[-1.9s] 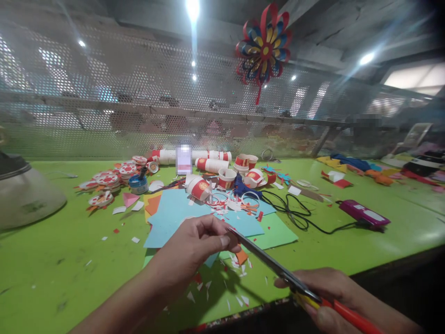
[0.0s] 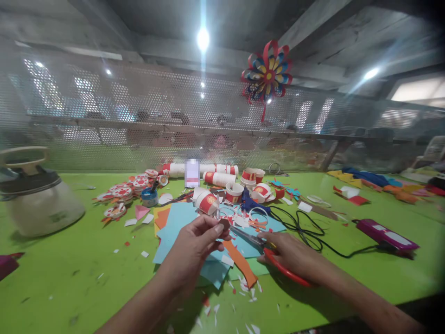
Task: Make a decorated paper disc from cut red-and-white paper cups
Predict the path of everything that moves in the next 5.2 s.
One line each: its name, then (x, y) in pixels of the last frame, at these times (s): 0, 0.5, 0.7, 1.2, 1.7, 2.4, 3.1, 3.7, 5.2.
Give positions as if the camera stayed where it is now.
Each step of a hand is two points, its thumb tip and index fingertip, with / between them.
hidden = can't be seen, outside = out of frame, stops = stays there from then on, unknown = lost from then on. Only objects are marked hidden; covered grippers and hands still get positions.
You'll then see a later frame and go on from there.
scissors with red and yellow handles: (264, 248) (263, 248) (265, 257) stops
small red paper cutout: (225, 225) (224, 224) (225, 226) (221, 226) (223, 228) (223, 225) (221, 223) (213, 219) (225, 229)
left hand: (229, 224)/(223, 231) (225, 224)/(221, 231) (228, 227)/(224, 234) (213, 221)/(226, 232) (229, 225)/(224, 233) (223, 224)/(223, 230) (225, 223)/(221, 227) (221, 220)/(211, 219) (213, 227)/(223, 234)
right hand: (261, 258)/(260, 244) (266, 251)/(258, 237) (239, 230)/(236, 236) (224, 223)/(228, 235) (225, 226)/(230, 237) (232, 217)/(236, 225) (232, 221)/(235, 229) (241, 218)/(245, 225) (228, 230)/(231, 237)

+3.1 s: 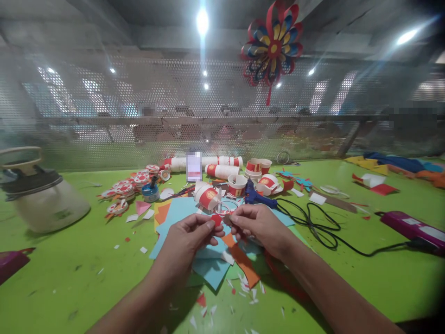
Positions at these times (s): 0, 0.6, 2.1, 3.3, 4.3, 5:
small red paper cutout: (216, 220) (207, 216) (220, 228) (219, 229) (219, 230) (219, 234)
left hand: (220, 221)/(216, 225) (214, 218)/(206, 216) (207, 225)/(218, 233) (209, 217)/(225, 231) (219, 227)/(220, 235) (205, 216)/(222, 233)
right hand: (228, 218)/(233, 227) (243, 213)/(247, 221) (223, 229)/(227, 235) (224, 229)/(229, 239) (225, 233)/(228, 243) (223, 236)/(228, 246)

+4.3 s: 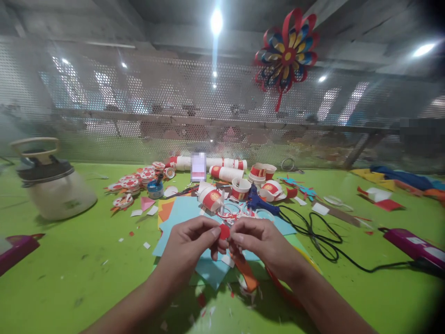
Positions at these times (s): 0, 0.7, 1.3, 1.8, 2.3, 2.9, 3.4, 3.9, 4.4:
small red paper cutout: (224, 233) (224, 237) (225, 237) (224, 235) (223, 235) (221, 239) (215, 242) (208, 245) (209, 243)
white paper disc: (200, 241) (200, 241) (200, 241) (200, 241) (200, 241) (200, 241) (201, 241) (209, 246) (208, 243)
left hand: (225, 230)/(225, 238) (211, 219)/(227, 236) (226, 234)/(227, 233) (226, 233)/(227, 232) (214, 234)/(223, 224) (195, 220)/(200, 213) (205, 254)/(204, 239) (211, 259)/(213, 236) (210, 253)/(213, 232)
right hand: (230, 237)/(232, 247) (228, 240)/(232, 249) (229, 239)/(233, 249) (229, 234)/(231, 246) (227, 234)/(233, 246) (221, 238)/(230, 249) (213, 238)/(226, 248) (215, 243)/(215, 249) (214, 240)/(215, 250)

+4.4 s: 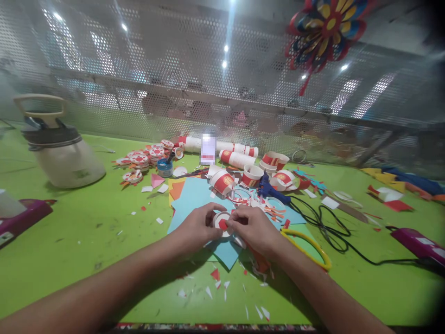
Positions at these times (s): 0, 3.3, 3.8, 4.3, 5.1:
small red paper cutout: (223, 225) (217, 205) (215, 203) (198, 208) hidden
blue hot glue gun: (270, 191) hidden (271, 181) (278, 191) (253, 219)
left hand: (226, 233)/(227, 214) (222, 205)/(222, 201) (219, 201)/(218, 200) (205, 198)/(207, 194) (221, 242)/(217, 223)

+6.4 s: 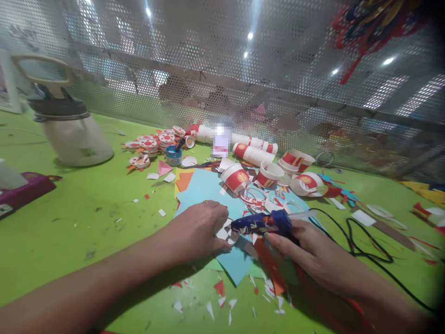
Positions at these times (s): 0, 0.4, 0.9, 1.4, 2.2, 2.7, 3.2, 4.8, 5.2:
small red paper cutout: hidden hidden hidden hidden hidden hidden (225, 197) (239, 222) (232, 228)
blue hot glue gun: (268, 223) (270, 223) (269, 229) (265, 223) (314, 197) (298, 197) (307, 212) (312, 222) (312, 222)
left hand: (230, 249)/(226, 228) (229, 249)/(225, 229) (229, 247)/(225, 230) (229, 246)/(227, 229) (230, 247)/(225, 225) (233, 247)/(228, 226) (223, 205)/(227, 205) (225, 244)/(231, 206) (234, 247)/(233, 228)
right hand: (267, 234)/(259, 237) (269, 233)/(263, 237) (268, 237)/(263, 243) (265, 235)/(264, 245) (307, 209)/(305, 196) (293, 206)/(294, 193) (313, 224)/(307, 211) (241, 222)/(247, 231) (235, 228)/(238, 237)

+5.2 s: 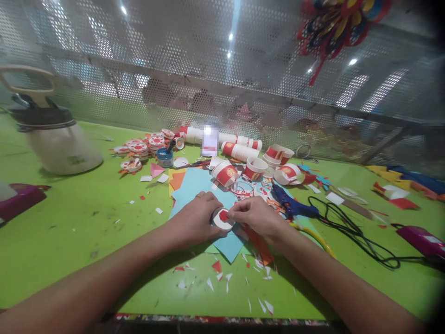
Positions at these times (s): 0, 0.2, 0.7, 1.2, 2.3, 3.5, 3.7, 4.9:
white paper disc: (223, 219) (223, 220) (224, 221) (225, 220) (227, 211) (225, 214) (225, 214) (227, 218)
left hand: (227, 233)/(225, 217) (226, 233)/(223, 217) (224, 232)/(223, 219) (223, 229)/(227, 216) (232, 224)/(229, 199) (234, 224)/(232, 203) (234, 223)/(231, 202) (230, 214)/(232, 205)
right hand: (227, 216)/(230, 223) (229, 218)/(230, 226) (231, 218)/(232, 224) (231, 216)/(227, 218) (239, 209)/(232, 202) (237, 216)/(221, 215) (237, 214)/(222, 214) (235, 220)/(228, 192)

